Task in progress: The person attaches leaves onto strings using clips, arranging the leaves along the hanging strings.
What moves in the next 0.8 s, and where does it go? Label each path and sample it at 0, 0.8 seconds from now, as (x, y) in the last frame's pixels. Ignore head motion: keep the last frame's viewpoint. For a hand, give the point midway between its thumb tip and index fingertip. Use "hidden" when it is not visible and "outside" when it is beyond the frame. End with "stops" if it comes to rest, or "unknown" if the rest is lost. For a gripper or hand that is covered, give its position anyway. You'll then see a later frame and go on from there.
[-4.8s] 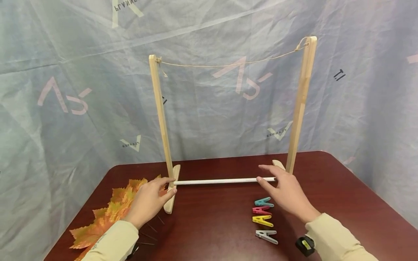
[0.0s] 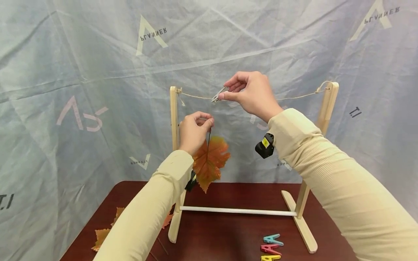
orange maple leaf: (209, 161) (210, 151)
left hand: (221, 119) (221, 110)

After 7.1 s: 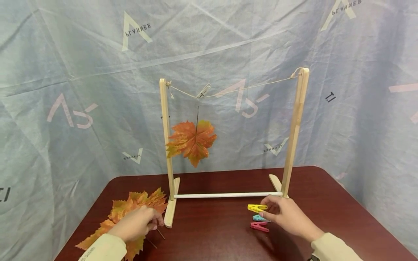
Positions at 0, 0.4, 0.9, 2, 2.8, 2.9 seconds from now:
yellow clothespin: (257, 208) (255, 197) (251, 177) (241, 127) (231, 89) (230, 88)
orange maple leaf: (108, 239) (123, 237) (150, 223) (200, 174) (220, 147) (222, 145)
left hand: (168, 226) (176, 214) (190, 195) (218, 141) (229, 113) (230, 111)
right hand: (266, 210) (263, 195) (260, 176) (251, 127) (242, 89) (241, 88)

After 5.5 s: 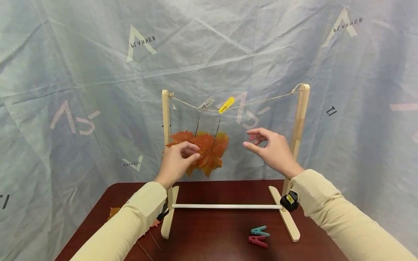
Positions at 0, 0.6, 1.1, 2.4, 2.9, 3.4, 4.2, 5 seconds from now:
red clothespin: (257, 241) (257, 241) (257, 241) (257, 241) (257, 240) (258, 241) (257, 233) (254, 203)
orange maple leaf: (119, 224) (119, 224) (119, 224) (121, 228) (121, 228) (121, 227) (124, 227) (137, 226)
left hand: (208, 153) (179, 184) (167, 208) (159, 246) (156, 251) (156, 250) (161, 243) (187, 217)
right hand: (253, 138) (254, 164) (257, 187) (265, 235) (266, 241) (267, 242) (265, 235) (263, 203)

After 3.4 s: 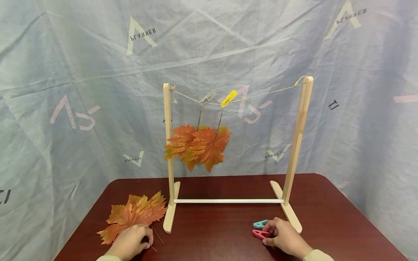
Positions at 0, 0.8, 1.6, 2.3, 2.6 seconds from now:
red clothespin: (261, 234) (259, 227) (256, 197) (255, 159) (254, 141)
orange maple leaf: (123, 222) (126, 221) (140, 220) (185, 210) (205, 196)
left hand: (159, 244) (164, 237) (190, 211) (218, 175) (231, 158)
right hand: (270, 235) (268, 229) (266, 197) (265, 157) (264, 140)

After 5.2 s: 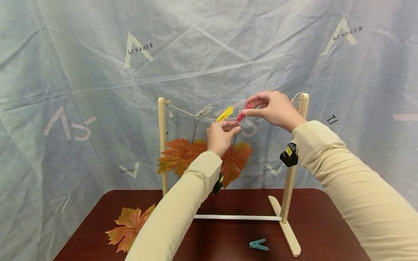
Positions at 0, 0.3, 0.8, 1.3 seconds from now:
left hand: (247, 125) (244, 128) (229, 140) (202, 160)
right hand: (252, 108) (257, 106) (265, 121) (267, 151)

